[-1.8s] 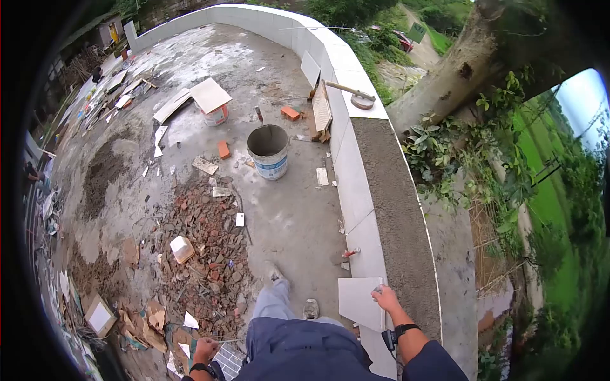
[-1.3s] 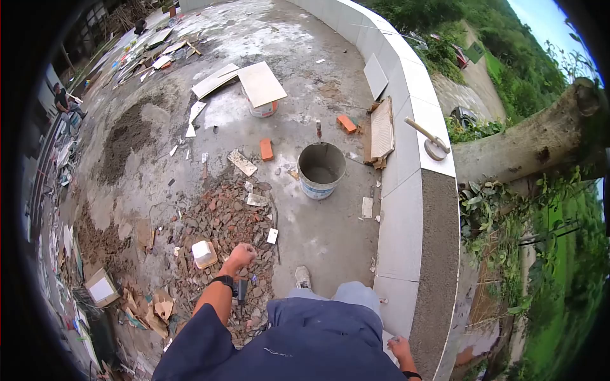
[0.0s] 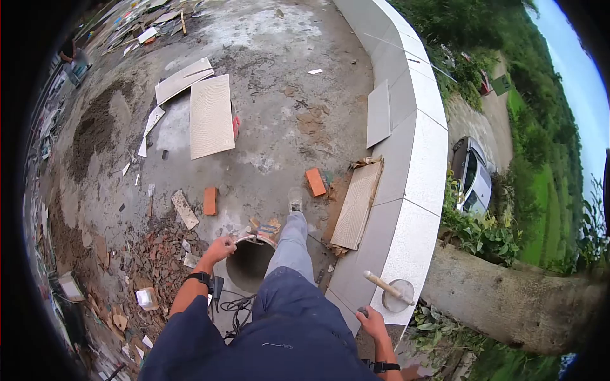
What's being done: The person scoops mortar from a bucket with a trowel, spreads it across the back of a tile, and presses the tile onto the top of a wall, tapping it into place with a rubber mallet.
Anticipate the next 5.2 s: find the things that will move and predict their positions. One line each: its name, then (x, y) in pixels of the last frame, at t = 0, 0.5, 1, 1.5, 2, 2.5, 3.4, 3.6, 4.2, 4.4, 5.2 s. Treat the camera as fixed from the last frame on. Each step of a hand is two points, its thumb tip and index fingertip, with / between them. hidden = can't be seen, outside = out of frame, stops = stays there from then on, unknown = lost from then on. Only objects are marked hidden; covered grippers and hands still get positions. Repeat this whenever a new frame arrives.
left hand: (233, 248)/(233, 248) (220, 145)/(218, 150) (221, 194)/(221, 201) (250, 94)/(248, 106) (309, 163)/(306, 171) (278, 138)/(282, 147) (329, 115)/(335, 116) (313, 111)/(319, 113) (322, 116)/(328, 120) (315, 115)/(320, 120) (290, 138)/(292, 153)
right hand: (357, 314)/(362, 312) (382, 178)/(384, 181) (365, 120)/(368, 123) (357, 62)/(359, 64) (318, 52)/(319, 53) (301, 50)/(302, 50) (275, 41)/(276, 42) (279, 37)/(279, 38) (278, 47)/(279, 47) (273, 44)/(273, 45) (232, 107)/(228, 109)

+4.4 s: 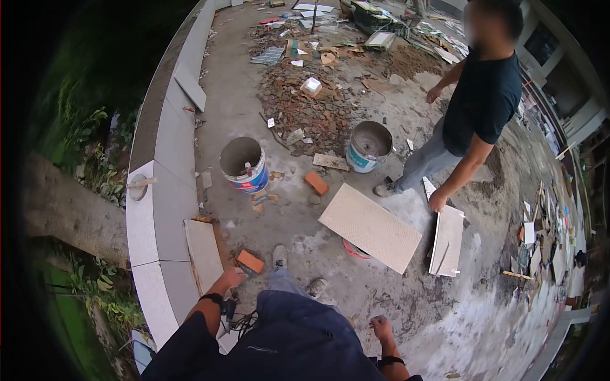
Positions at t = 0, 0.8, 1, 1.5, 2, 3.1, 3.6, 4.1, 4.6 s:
metal trowel with red handle: (247, 170) (247, 170) (247, 170) (245, 166) (342, 157) (367, 143) (366, 135) (376, 157) (379, 231)
left hand: (250, 275)/(247, 277) (257, 242)/(253, 239) (258, 230)/(255, 228) (247, 212)/(249, 213) (275, 181)/(271, 177) (320, 144)/(319, 146) (319, 148)/(319, 150) (311, 184)/(311, 184) (307, 193)/(307, 193)
right hand: (373, 322)/(373, 322) (299, 203)/(305, 202) (253, 169)/(258, 158) (253, 163)/(254, 162) (340, 173)/(347, 173) (368, 143)/(371, 147) (359, 140)/(360, 141) (370, 165)/(371, 169) (359, 234)/(366, 237)

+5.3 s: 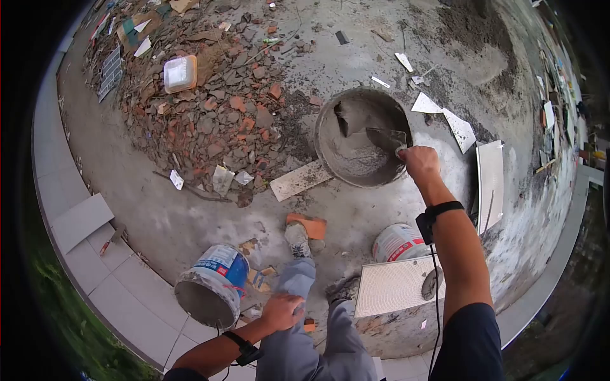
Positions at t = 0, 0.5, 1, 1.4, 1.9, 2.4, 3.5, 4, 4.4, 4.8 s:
metal trowel with red handle: (389, 143) (349, 145) (399, 186) (426, 305) (455, 315) (411, 310) (386, 328) (397, 316) (418, 300) (426, 298)
left hand: (302, 310)/(302, 301) (298, 300)/(298, 292) (311, 325)/(311, 318) (321, 342)/(320, 336) (306, 344)/(301, 337) (289, 349)/(284, 343) (328, 368)/(323, 354) (325, 360)/(317, 348) (310, 356)/(302, 346) (306, 352)/(298, 342)
right hand: (406, 159)/(409, 159) (360, 169)/(367, 174) (406, 246)/(411, 246) (431, 339)/(438, 335) (444, 335)/(441, 337) (410, 326)/(399, 332) (386, 349)/(389, 350) (397, 331)/(387, 336) (415, 321)/(420, 321) (419, 317)/(412, 321)

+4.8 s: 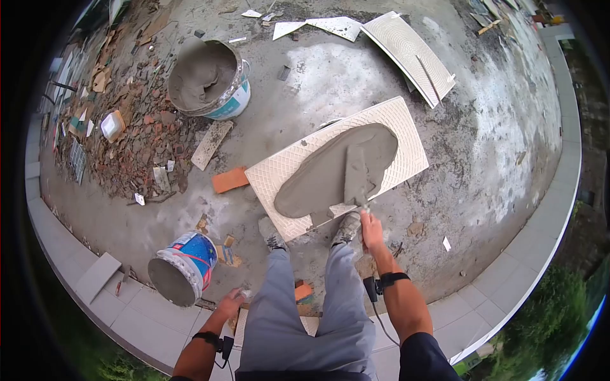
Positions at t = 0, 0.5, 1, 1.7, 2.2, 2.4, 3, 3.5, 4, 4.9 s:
metal trowel with red handle: (356, 183) (397, 167) (430, 124) (440, 127) (248, 53) (202, 68) (177, 87) (385, 163) (410, 153) (415, 133)
left hand: (245, 297)/(240, 290) (292, 281)/(286, 272) (313, 270)/(303, 262) (287, 281)/(276, 273) (239, 245)/(237, 233) (204, 225)/(206, 214) (199, 225)/(200, 216) (236, 302)/(232, 294) (280, 302)/(274, 294) (352, 286)/(344, 280)
right hand: (362, 211)/(362, 223) (412, 190)/(414, 196) (445, 145)/(450, 150) (457, 144)/(461, 154) (285, 71)/(291, 61) (213, 74)/(224, 69) (191, 105)/(200, 101) (419, 187)/(422, 177) (414, 179)/(408, 195) (440, 152)/(447, 153)

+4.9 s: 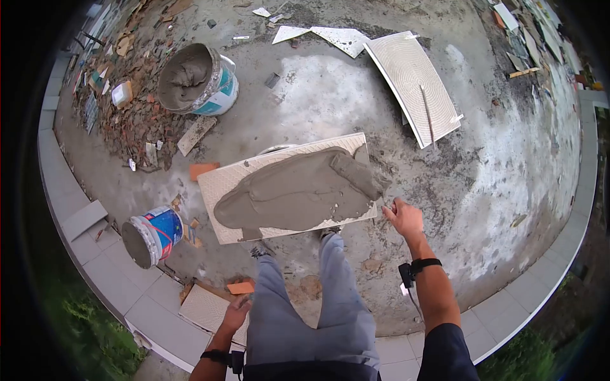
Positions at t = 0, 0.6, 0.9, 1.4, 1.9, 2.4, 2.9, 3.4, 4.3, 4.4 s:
metal trowel with red handle: (363, 179) (364, 138) (321, 140) (259, 159) (266, 184) (241, 225) (286, 208) (186, 185) (206, 204) (195, 202)
left hand: (251, 305)/(250, 296) (267, 296)/(264, 289) (256, 310)/(254, 306) (235, 304)/(235, 300) (222, 307)/(224, 303) (215, 303)/(218, 298) stops
right hand: (384, 208)/(396, 210) (393, 152)/(407, 150) (349, 143)/(364, 135) (281, 154)/(300, 145) (280, 211)/(283, 222) (253, 243)/(263, 235) (297, 232)/(311, 225) (195, 193)/(199, 202) (209, 223)/(220, 225) (200, 218)/(213, 215)

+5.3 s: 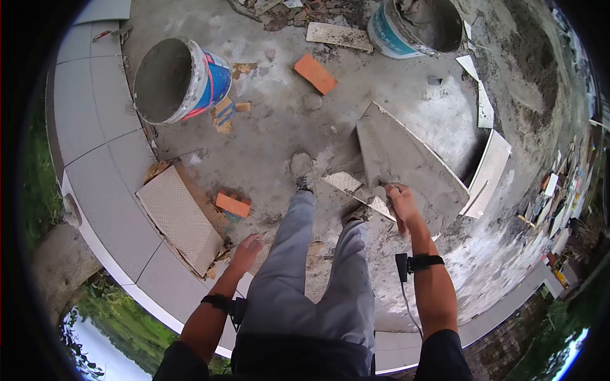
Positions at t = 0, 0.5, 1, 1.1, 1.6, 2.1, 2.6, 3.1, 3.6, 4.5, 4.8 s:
metal trowel with red handle: (376, 164) (358, 190) (337, 228) (343, 220) (336, 210) (340, 194) (369, 213) (361, 222) (436, 247) (461, 221) (461, 222)
left hand: (261, 243)/(262, 237) (275, 253)/(271, 243) (297, 283)/(296, 269) (293, 286)/(291, 271) (264, 277)/(259, 265) (236, 263)/(233, 252) (235, 256)/(233, 246) (247, 253)/(244, 242) (276, 253)/(272, 244) (341, 264)/(334, 255) (334, 264)/(326, 256)
right hand: (388, 187)/(385, 195) (361, 219)/(363, 219) (338, 251)/(344, 249) (342, 250)/(348, 248) (333, 235)/(333, 236) (341, 223)/(346, 220) (358, 238)/(365, 241) (354, 247)/(356, 248) (426, 265)/(419, 267) (453, 242)/(453, 245) (458, 240)/(454, 240)

